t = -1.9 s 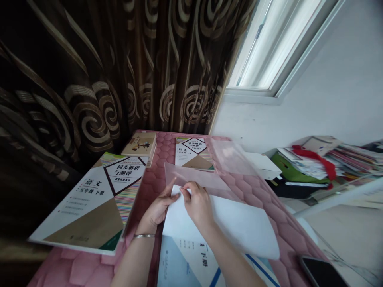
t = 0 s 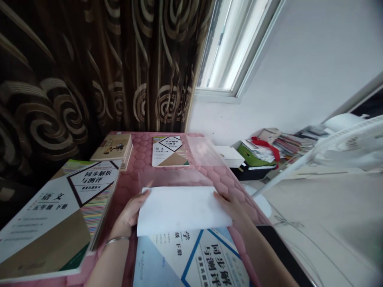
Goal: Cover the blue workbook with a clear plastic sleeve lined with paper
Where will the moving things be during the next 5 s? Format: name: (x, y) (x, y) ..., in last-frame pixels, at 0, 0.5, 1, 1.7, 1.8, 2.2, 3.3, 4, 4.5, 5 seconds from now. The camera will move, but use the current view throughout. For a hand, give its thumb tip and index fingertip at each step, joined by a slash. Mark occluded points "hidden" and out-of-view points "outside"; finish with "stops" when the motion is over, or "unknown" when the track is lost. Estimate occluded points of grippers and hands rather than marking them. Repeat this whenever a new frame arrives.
left hand: (153, 190)/(154, 186) (152, 197)/(151, 197) unknown
right hand: (218, 192)/(218, 199) (206, 191)/(212, 196) (204, 191)/(212, 198) (205, 192)/(212, 199) (206, 191)/(213, 200) (207, 190)/(209, 198) (207, 186)/(206, 188) stops

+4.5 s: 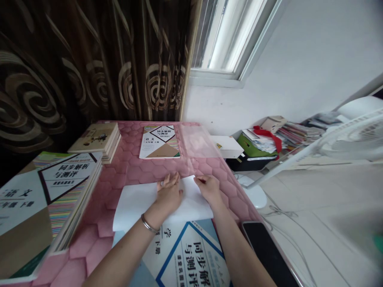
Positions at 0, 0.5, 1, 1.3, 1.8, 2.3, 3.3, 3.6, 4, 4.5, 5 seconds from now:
clear plastic book sleeve: (159, 171) (159, 172) (161, 174) (160, 175) (162, 171) (163, 171) (163, 170) (164, 167) (164, 160) stops
left hand: (179, 190)/(179, 175) (182, 191)/(181, 177) (182, 191)/(181, 181) (181, 190)/(181, 181) (160, 190)/(163, 185) (124, 189)/(124, 191) (126, 189)/(124, 190) (125, 185)/(120, 177) (124, 183)/(123, 174) (124, 184)/(124, 177) (124, 182)/(125, 181)
right hand: (195, 179)/(193, 181) (196, 181)/(194, 183) (197, 184)/(197, 190) (198, 185)/(197, 191) (199, 185)/(199, 186) (200, 184)/(199, 185) (200, 183)/(199, 185) (200, 178)/(201, 182) stops

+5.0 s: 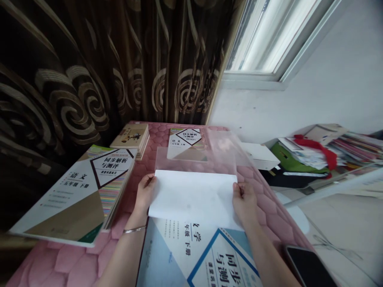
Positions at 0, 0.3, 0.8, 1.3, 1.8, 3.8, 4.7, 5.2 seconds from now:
clear plastic book sleeve: (196, 161) (196, 161) (195, 160) (196, 162) (196, 166) (198, 165) (190, 172) (190, 173)
left hand: (157, 178)/(157, 177) (157, 178)/(155, 180) (154, 183)/(152, 180) (159, 178)/(157, 182) (161, 180)/(154, 186) unknown
right hand: (235, 183)/(236, 189) (235, 183)/(236, 188) (236, 182)/(237, 188) (235, 183)/(237, 189) (235, 183)/(235, 187) (236, 184)/(237, 187) (161, 204)/(162, 187) (162, 209)/(162, 197)

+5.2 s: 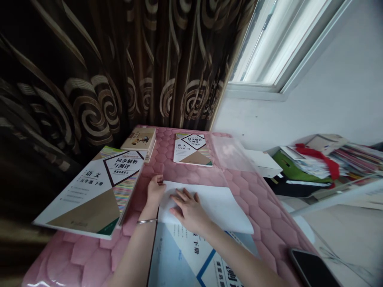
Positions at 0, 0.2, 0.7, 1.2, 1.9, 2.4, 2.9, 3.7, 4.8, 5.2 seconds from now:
left hand: (163, 185)/(164, 175) (169, 187)/(165, 175) (183, 183)/(189, 180) (184, 185)/(188, 182) (187, 182)/(190, 182) (162, 181)/(161, 178) (178, 183)/(182, 182) (172, 179)/(175, 176) (165, 178)/(168, 180) (164, 180)/(164, 184)
right hand: (171, 209)/(170, 197) (171, 212)/(169, 200) (171, 213)/(170, 205) (171, 213)/(169, 200) (171, 213)/(169, 201) (171, 209)/(169, 198) (171, 211)/(170, 201) (171, 210)/(170, 199) (173, 202)/(172, 190) (175, 190)/(174, 181)

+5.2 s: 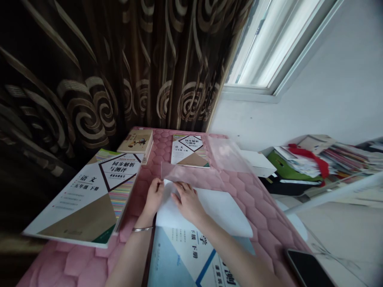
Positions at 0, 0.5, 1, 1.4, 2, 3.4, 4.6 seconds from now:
left hand: (162, 183)/(162, 187) (163, 185)/(158, 190) (165, 183)/(167, 175) (166, 185)/(170, 176) (167, 184)/(167, 176) (166, 183)/(166, 177) (167, 184)/(165, 185)
right hand: (173, 193)/(172, 184) (173, 184)/(174, 186) (175, 183)/(176, 186) (176, 184)/(177, 186) (174, 183)/(172, 185) (190, 189)/(191, 189) unknown

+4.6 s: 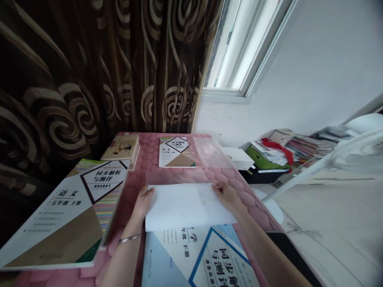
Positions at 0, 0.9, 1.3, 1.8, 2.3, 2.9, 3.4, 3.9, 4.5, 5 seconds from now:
clear plastic book sleeve: (181, 177) (179, 181) (180, 180) (178, 179) (179, 180) (181, 175) (188, 167) (190, 166) (192, 169) (193, 168)
left hand: (155, 188)/(154, 190) (152, 196)/(145, 187) (162, 191)/(168, 184) (183, 186)/(185, 186) (194, 185)/(192, 186) (196, 183)/(196, 180) (166, 180)/(164, 174) (150, 187)/(147, 192) (154, 188)/(152, 194) (152, 188)/(151, 191)

